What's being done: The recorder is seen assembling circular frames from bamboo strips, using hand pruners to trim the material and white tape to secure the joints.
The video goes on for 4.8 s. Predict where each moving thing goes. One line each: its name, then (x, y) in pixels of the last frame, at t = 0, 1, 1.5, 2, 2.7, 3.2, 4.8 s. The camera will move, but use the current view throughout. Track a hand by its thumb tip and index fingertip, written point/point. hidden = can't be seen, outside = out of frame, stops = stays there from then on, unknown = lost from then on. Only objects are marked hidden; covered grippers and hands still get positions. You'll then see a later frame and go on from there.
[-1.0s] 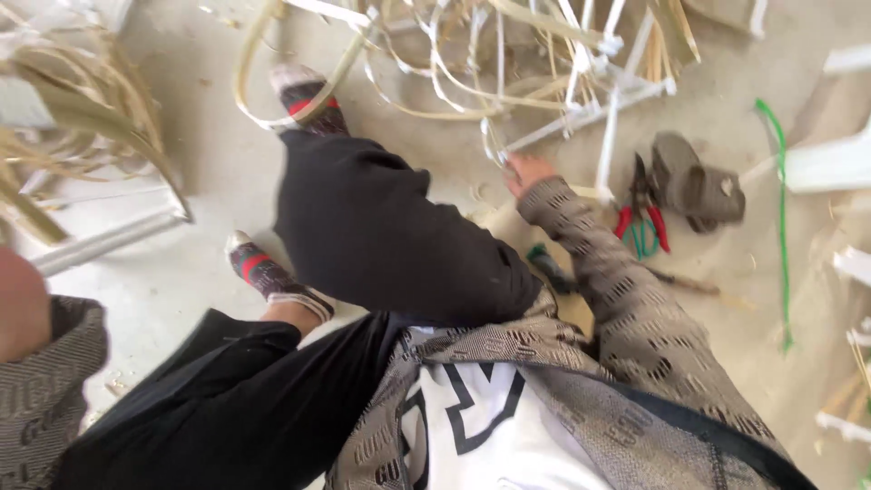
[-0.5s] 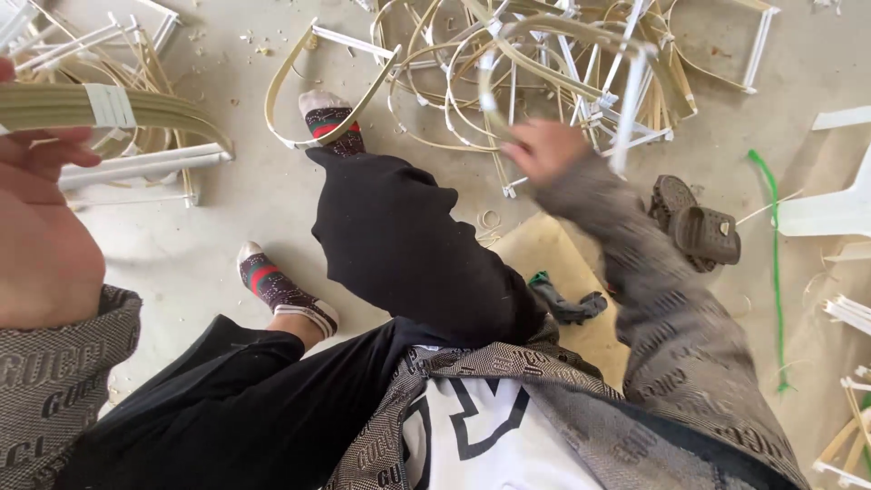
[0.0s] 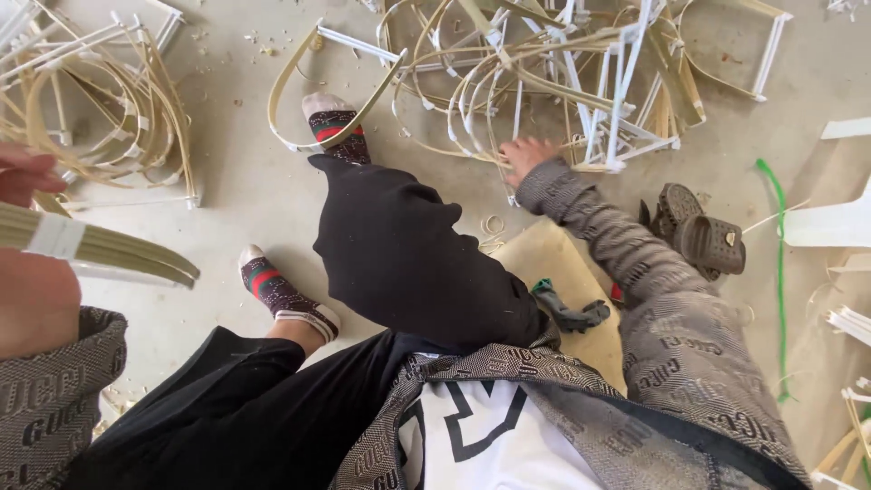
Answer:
bundle of taped bamboo frames: (88, 245) (83, 279) (174, 247) (103, 311) (70, 419) (40, 424) outside
bamboo frame with white crossbar: (544, 116) (588, 40) (141, 159) hidden hidden hidden hidden
bamboo frame with white crossbar: hidden (451, 185) (454, 194) (457, 202) (500, 159) (341, 134) hidden
U-shaped bamboo frame with white crossbar: (331, 87) (331, 87) (331, 87) (331, 87) (331, 87) (284, 148) hidden
left hand: (6, 192)/(41, 178) outside (251, 113)/(234, 34) outside outside/(18, 241) outside outside
right hand: (511, 173)/(510, 152) (570, 92)/(583, 83) (258, 255)/(214, 195) (446, 246)/(448, 224) (483, 209)/(488, 192) (363, 183)/(351, 172) outside

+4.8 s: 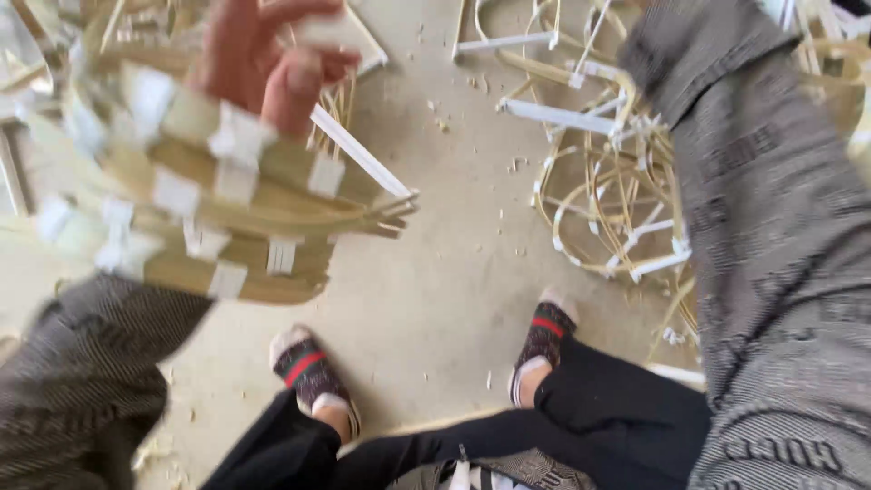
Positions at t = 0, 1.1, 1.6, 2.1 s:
bundle of taped bamboo frames: (218, 191) (329, 309) (281, 274) (305, 282)
bamboo frame with white crossbar: hidden (550, 67) (389, 217) (402, 242)
bamboo frame with white crossbar: (565, 75) (565, 75) (565, 75) (630, 105)
left hand: (284, 86)/outside (401, 220)/(432, 204) (318, 158)/(416, 141) (330, 167)/(440, 179)
right hand: outside/(599, 0) (579, 124)/(571, 116) (575, 80)/(588, 122) (569, 154)/(565, 149)

